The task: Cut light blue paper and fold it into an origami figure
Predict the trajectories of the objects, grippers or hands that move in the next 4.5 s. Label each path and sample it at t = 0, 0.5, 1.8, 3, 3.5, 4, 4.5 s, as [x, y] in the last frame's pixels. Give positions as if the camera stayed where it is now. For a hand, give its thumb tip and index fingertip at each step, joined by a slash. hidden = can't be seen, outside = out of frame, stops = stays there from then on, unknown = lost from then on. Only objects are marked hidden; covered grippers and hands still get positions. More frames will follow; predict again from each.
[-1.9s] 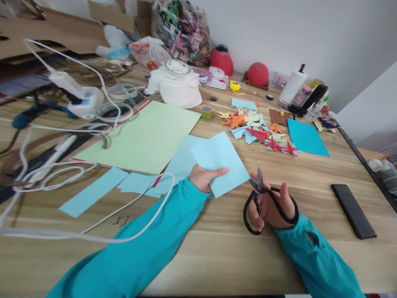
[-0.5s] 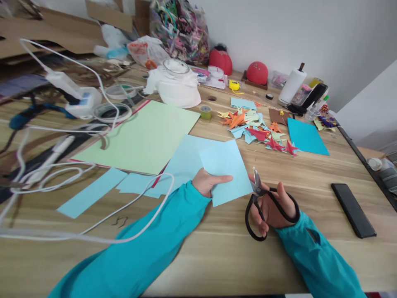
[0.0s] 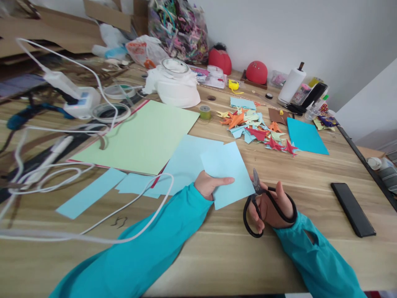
black-handled scissors: [262, 199] [264, 199] [268, 199] stops
small light blue paper sheet: [228, 174] [228, 176] [231, 181] [232, 185] [229, 182] [232, 185] [234, 187]
right hand: [277, 178]/[245, 176] [278, 176]/[247, 176] [280, 176]/[249, 175] [280, 176]/[247, 178] [282, 178]/[247, 195] [280, 178]/[245, 189] [281, 176]/[247, 182]

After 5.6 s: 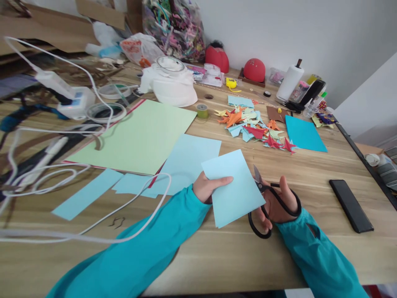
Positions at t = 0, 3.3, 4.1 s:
black-handled scissors: [267, 196] [270, 187] [271, 188]
small light blue paper sheet: [233, 187] [244, 202] hidden
left hand: [236, 177]/[233, 168] [240, 183]/[242, 184] unknown

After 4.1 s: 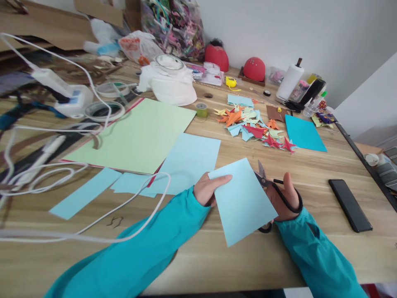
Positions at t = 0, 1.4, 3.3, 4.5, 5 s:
black-handled scissors: [270, 187] [272, 185] [278, 168] [284, 170] [284, 170]
small light blue paper sheet: hidden [244, 207] hidden [247, 189] [250, 185]
small light blue paper sheet: hidden hidden hidden [230, 190] [227, 173]
right hand: [283, 171]/[248, 174] [287, 171]/[250, 174] [276, 171]/[278, 166] [258, 179]/[259, 189] [261, 176]/[259, 183]

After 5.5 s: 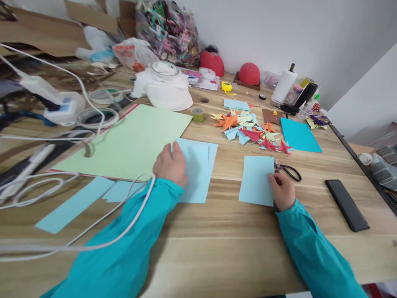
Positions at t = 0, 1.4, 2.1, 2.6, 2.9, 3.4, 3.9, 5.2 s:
small light blue paper sheet: [257, 180] [240, 185] [242, 182] [241, 182] [241, 181] [244, 180] [246, 180] [248, 187]
left hand: [185, 166]/[180, 142] [233, 192]/[237, 192] [233, 193]/[237, 193] [228, 196]/[237, 195] [233, 197]/[243, 195] [231, 188]/[236, 189] [226, 184]/[229, 184] [247, 218]/[247, 194]
right hand: [267, 174]/[267, 178] [246, 206]/[238, 196] [250, 199]/[240, 195] [249, 202]/[243, 194] [250, 197]/[244, 195] [256, 190]/[256, 188] [261, 185]/[267, 173] [264, 183]/[268, 176]

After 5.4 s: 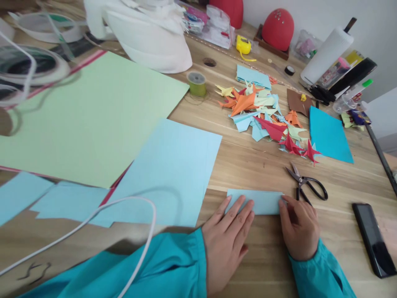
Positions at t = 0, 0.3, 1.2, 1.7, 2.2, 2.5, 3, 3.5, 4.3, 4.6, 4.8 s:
right hand: [281, 204]/[281, 198] [280, 207]/[280, 201] [279, 206]/[278, 201] [279, 206]/[278, 200] [278, 205]/[277, 200] [278, 205]/[277, 199] [290, 206]/[291, 200] [284, 206]/[280, 202] [284, 206]/[278, 201] stops

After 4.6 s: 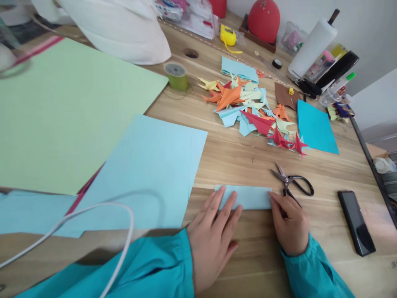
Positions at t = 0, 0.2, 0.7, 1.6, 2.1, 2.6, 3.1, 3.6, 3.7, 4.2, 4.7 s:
right hand: [274, 200]/[267, 194] [274, 200]/[266, 194] [274, 200]/[267, 193] [274, 200]/[268, 193] [273, 200]/[268, 193] [274, 200]/[268, 193] [270, 203]/[267, 193] [263, 205]/[265, 192] [261, 204]/[265, 192] stops

